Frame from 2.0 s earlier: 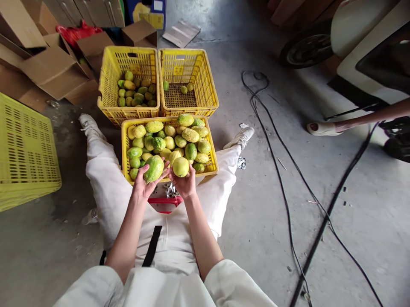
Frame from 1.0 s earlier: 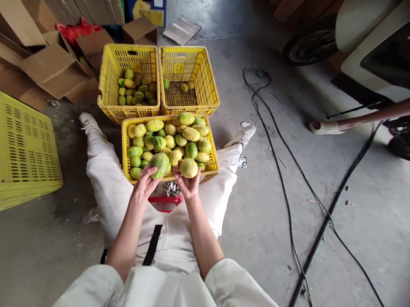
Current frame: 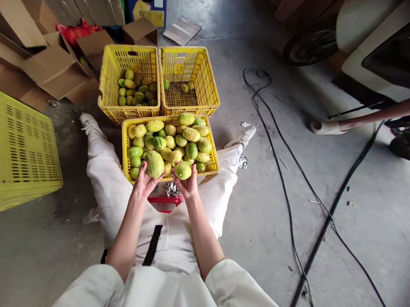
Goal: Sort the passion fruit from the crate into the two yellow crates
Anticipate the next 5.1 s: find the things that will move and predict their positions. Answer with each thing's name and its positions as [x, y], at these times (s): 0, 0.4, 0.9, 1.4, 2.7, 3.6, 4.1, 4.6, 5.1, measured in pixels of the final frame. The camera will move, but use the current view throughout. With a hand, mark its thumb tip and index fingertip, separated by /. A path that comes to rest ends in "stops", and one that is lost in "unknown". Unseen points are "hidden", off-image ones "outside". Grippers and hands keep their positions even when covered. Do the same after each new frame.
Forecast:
small yellow passion fruit: [183, 171] [183, 167] [182, 165] [186, 167] [183, 166] [182, 167] [185, 163] [182, 167] [179, 167]
left hand: [148, 159]/[153, 155] [154, 160]/[155, 159] [148, 160]/[153, 156] [152, 161]/[153, 156] [159, 164]/[158, 163] [150, 160]/[152, 155] [150, 161]/[153, 157] [147, 161]/[150, 155] [152, 161]/[154, 155]

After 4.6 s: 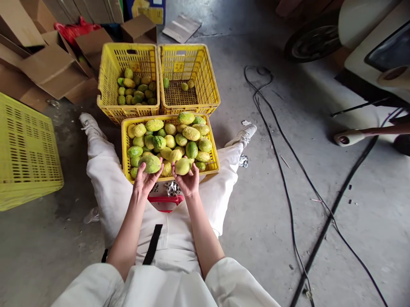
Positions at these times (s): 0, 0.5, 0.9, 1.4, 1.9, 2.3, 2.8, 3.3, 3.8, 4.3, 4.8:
plump green passion fruit: [150, 163] [157, 168] [156, 166] [156, 166] [156, 166] [159, 171] [158, 168] [157, 170] [161, 168] [151, 170] [145, 172]
left hand: [146, 161]/[149, 154] [152, 161]/[153, 154] [151, 160]/[153, 156] [149, 158]/[160, 158] [151, 160]/[157, 158] [157, 163]/[164, 162] [154, 161]/[156, 158] [157, 163]/[159, 161] [156, 164]/[160, 158] [143, 160]/[156, 158] [136, 161]/[151, 159]
right hand: [190, 162]/[185, 156] [186, 160]/[177, 158] [186, 159]/[179, 157] [188, 159]/[177, 162] [191, 160]/[180, 164] [188, 162]/[181, 164] [189, 160]/[181, 160] [196, 158]/[181, 161] [186, 163]/[180, 159] [187, 160]/[180, 162] [190, 159]/[180, 163]

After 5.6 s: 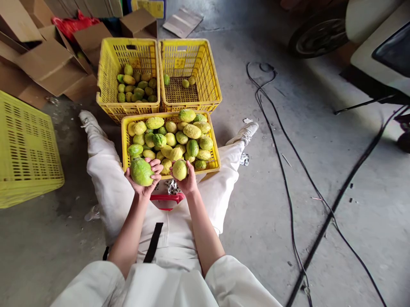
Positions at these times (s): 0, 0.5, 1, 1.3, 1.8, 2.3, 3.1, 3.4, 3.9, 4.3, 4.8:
plump green passion fruit: [141, 171] [149, 179] [148, 178] [145, 143] [139, 75] stops
small yellow passion fruit: [179, 170] [176, 162] [168, 97] stops
long green-yellow passion fruit: [135, 150] [135, 150] [135, 150] [135, 150] [135, 150] [135, 150] [135, 150] [138, 149] [138, 149] [137, 149] [136, 161]
wrinkled yellow passion fruit: hidden hidden [150, 170] [150, 170] [150, 170] [150, 170] [150, 170] [150, 170] [149, 170] [150, 168] [158, 159]
left hand: [128, 160]/[144, 160] [143, 169]/[150, 169] [141, 171]/[145, 173] [128, 136]/[136, 134] outside unknown
right hand: [185, 159]/[179, 161] [183, 152]/[178, 154] [171, 155]/[167, 156] [176, 172]/[174, 171] [183, 172]/[180, 172] [185, 172]/[183, 172] [152, 162]/[153, 158] [151, 162]/[152, 154] [150, 163]/[153, 156] [148, 163]/[152, 155] [160, 164]/[161, 161]

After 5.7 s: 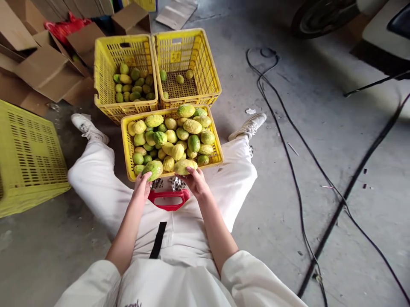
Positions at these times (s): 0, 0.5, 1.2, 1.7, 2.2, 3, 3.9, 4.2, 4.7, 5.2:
left hand: [151, 172]/[148, 171] [156, 172]/[142, 167] [157, 171]/[145, 167] [159, 171]/[148, 168] [163, 174]/[154, 168] [163, 173]/[152, 166] stops
right hand: [186, 166]/[189, 163] [184, 166]/[186, 163] [182, 164]/[183, 165] [186, 163]/[183, 162] [192, 161]/[188, 163] stops

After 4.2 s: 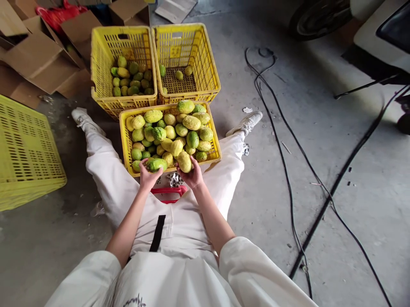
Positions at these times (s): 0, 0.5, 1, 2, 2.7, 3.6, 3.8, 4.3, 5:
left hand: [161, 167]/[148, 159] [161, 166]/[149, 158] [160, 165]/[147, 159] [157, 161]/[150, 153] [154, 160]/[146, 159] [154, 160]/[141, 158] [151, 160]/[142, 159] [157, 161]/[146, 158] [158, 162]/[151, 158]

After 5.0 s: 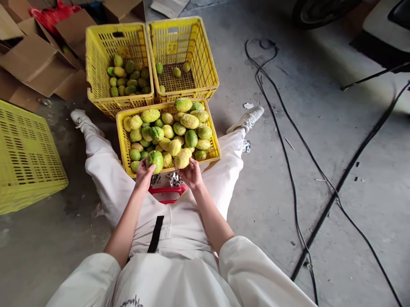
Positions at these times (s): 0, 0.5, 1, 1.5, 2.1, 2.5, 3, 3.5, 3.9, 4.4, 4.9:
left hand: [155, 163]/[149, 159] [144, 160]/[146, 160] [144, 160]/[147, 158] [146, 166]/[151, 157] [146, 165]/[151, 157] [152, 165]/[149, 163] [155, 165]/[158, 160] [151, 168]/[159, 159] [148, 167]/[158, 158] [144, 160]/[153, 159] [145, 161]/[151, 155]

